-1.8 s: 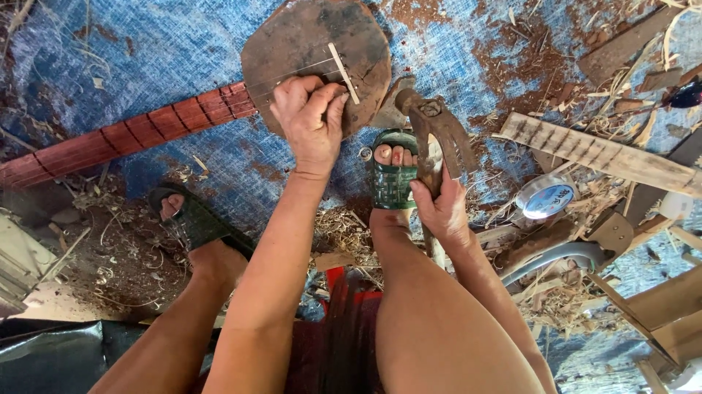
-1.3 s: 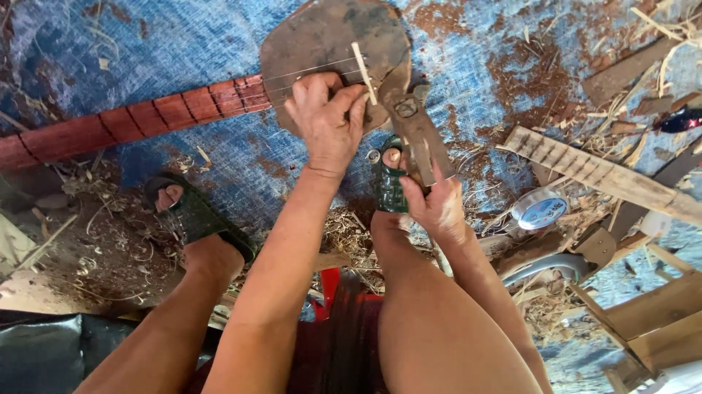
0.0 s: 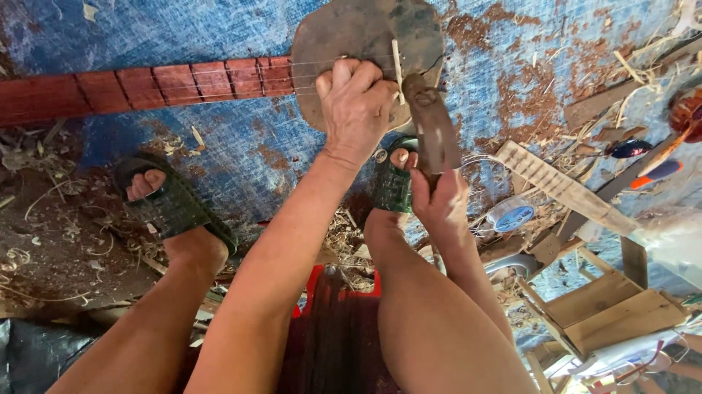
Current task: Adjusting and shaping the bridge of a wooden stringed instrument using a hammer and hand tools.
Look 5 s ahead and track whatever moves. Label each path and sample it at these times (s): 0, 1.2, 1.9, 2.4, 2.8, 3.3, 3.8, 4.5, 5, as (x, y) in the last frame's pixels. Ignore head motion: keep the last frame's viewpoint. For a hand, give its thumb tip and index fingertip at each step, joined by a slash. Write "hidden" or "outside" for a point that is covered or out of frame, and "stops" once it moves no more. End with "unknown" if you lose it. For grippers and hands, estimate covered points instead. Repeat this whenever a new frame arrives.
claw hammer: (434, 140) (428, 142) (446, 151) (446, 156) (443, 154) (431, 137) (436, 138) (446, 158) (428, 140)
left hand: (392, 86)/(391, 91) (390, 90)/(390, 84) (389, 91)/(388, 82) (404, 91)/(379, 27) (398, 90)/(380, 27) (394, 88)/(378, 26) (387, 89)/(374, 24) stops
right hand: (417, 172)/(431, 160) (412, 170)/(428, 146) (424, 184)/(433, 164) (422, 187)/(442, 154) (426, 181)/(441, 151) (415, 171)/(434, 136) (416, 171)/(434, 146) (425, 186)/(441, 157) (410, 173)/(412, 162)

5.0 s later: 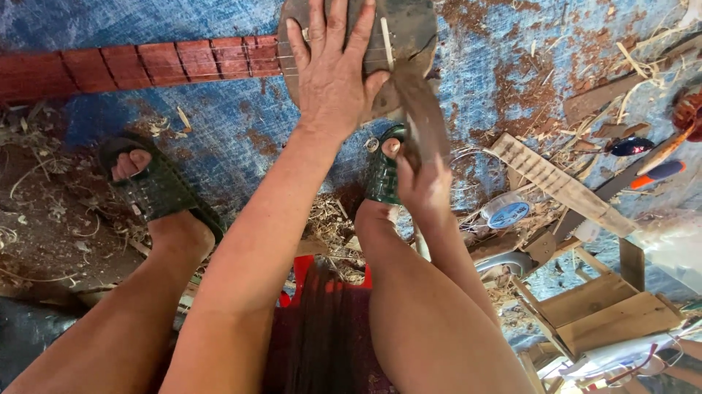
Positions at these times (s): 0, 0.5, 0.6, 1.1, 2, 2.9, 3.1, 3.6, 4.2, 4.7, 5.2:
claw hammer: (422, 126) (419, 115) (440, 132) (447, 152) (414, 134) (430, 157) (409, 120) (401, 117) (431, 167) (465, 162) (435, 155)
left hand: (385, 70)/(370, 0) (387, 80)/outside (388, 79)/outside (386, 78)/(364, 1) (384, 81)/(365, 1) (383, 99)/(346, 17) (378, 101)/(349, 15) (376, 100)/(349, 16) (377, 99)/(350, 17) (389, 79)/(346, 18) (360, 95)/(361, 3)
right hand: (404, 160)/(406, 148) (406, 153)/(410, 135) (415, 169)/(438, 131) (421, 181)/(427, 169) (404, 161)/(420, 143) (415, 183)/(420, 157) (401, 152)/(422, 124) (409, 157)/(422, 119) (415, 187)/(393, 124) (436, 190)/(463, 156) (418, 186)/(434, 152)

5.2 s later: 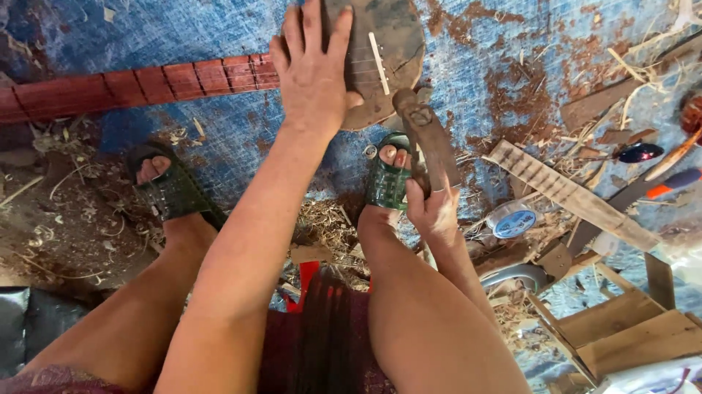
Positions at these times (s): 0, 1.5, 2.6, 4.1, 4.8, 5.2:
wooden stringed instrument with red neck: (309, 66) (317, 76) (378, 41) (408, 33) stops
claw hammer: (428, 151) (448, 189) (497, 168) (513, 193) stops
left hand: (354, 97)/(347, 10) (360, 99)/(329, 2) (401, 84)/(398, 25) (406, 172)/(414, 159) (421, 163)/(431, 148) (394, 139)/(392, 116)
right hand: (414, 182)/(427, 148) (442, 211)/(461, 190) (450, 195)/(457, 176) (530, 117)/(530, 104) (541, 76)/(544, 71) (537, 81)/(547, 69)

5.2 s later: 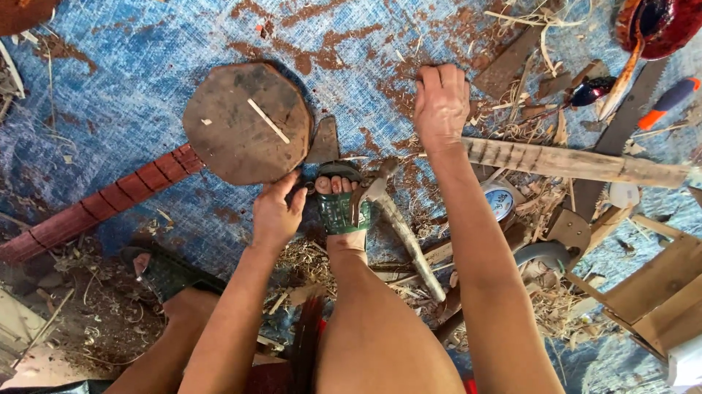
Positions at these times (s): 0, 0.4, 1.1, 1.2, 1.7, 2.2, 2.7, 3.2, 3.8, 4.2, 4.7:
wooden stringed instrument with red neck: (219, 135) (219, 135) (219, 135) (219, 135) (214, 136) (179, 101) (183, 112) stops
claw hammer: (395, 219) (395, 219) (395, 219) (395, 219) (395, 219) (395, 219) (395, 219) (391, 205) (397, 211) (407, 209) (400, 204)
left hand: (303, 192)/(295, 173) (295, 186)/(286, 168) (291, 186)/(288, 175) (273, 187)/(276, 181) (190, 155)/(204, 158) (156, 141)/(158, 141) (330, 172)/(331, 166) (331, 146)/(328, 146) (332, 149)/(326, 144) (330, 145)/(339, 138) (333, 146)/(328, 144)
right hand: (422, 85)/(422, 72) (430, 79)/(425, 68) (420, 86)/(418, 80) (433, 78)/(426, 90) (408, 152)/(398, 143) (365, 147)/(354, 140) (341, 167)/(338, 149) (395, 212)/(402, 190) (402, 225)/(402, 207) (405, 226)/(401, 216) (398, 220)/(393, 211)

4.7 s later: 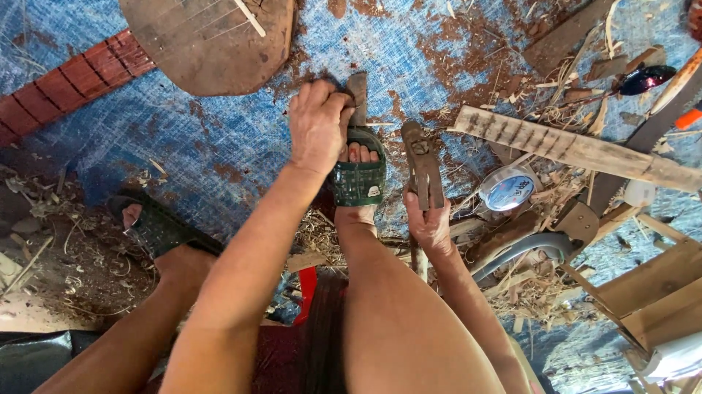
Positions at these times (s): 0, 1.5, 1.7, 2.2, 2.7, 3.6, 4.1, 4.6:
claw hammer: (421, 181) (397, 141) (394, 141) (394, 137) (389, 139) (398, 137) (404, 129) (394, 135)
left hand: (349, 105)/(344, 102) (349, 102)/(338, 91) stops
right hand: (411, 197)/(407, 186) (390, 155)/(399, 132) (387, 155)/(394, 134) (392, 155)/(393, 139) (388, 154)/(391, 130) (401, 155)/(396, 126) (401, 141)/(407, 114) (392, 153)/(396, 140)

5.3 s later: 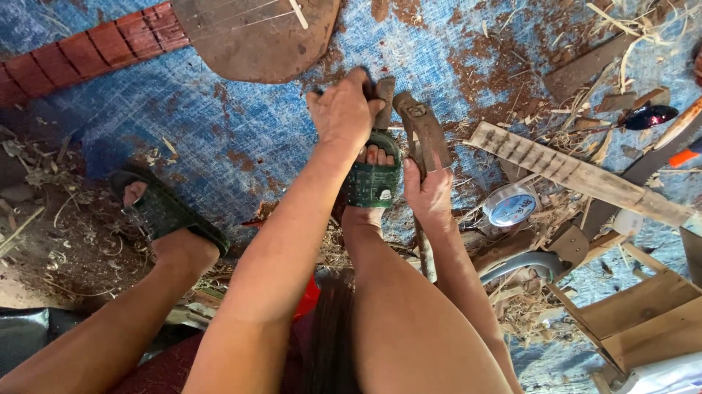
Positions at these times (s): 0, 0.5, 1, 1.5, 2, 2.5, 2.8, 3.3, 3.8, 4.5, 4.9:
claw hammer: (422, 144) (436, 154) (419, 153) (417, 152) (414, 152) (418, 150) (420, 148) (433, 155) (429, 152) (420, 148) (403, 141)
left hand: (381, 104)/(367, 93) (388, 106)/(382, 97) (385, 106)/(379, 100) (389, 100)/(382, 102) (386, 101)/(380, 99) (386, 101)/(379, 102) (382, 108)/(381, 99) (379, 132)/(382, 137) (377, 113)/(375, 103) (376, 108)/(368, 99) (378, 108)/(370, 101)
right hand: (409, 160)/(413, 158) (415, 166)/(422, 164) (404, 168)/(418, 151) (404, 171)/(410, 166) (401, 166)/(411, 156) (400, 164)/(414, 149) (403, 165)/(413, 154) (413, 169)/(424, 152) (410, 166)/(417, 154) (401, 168)/(409, 150) (395, 156)/(416, 132)

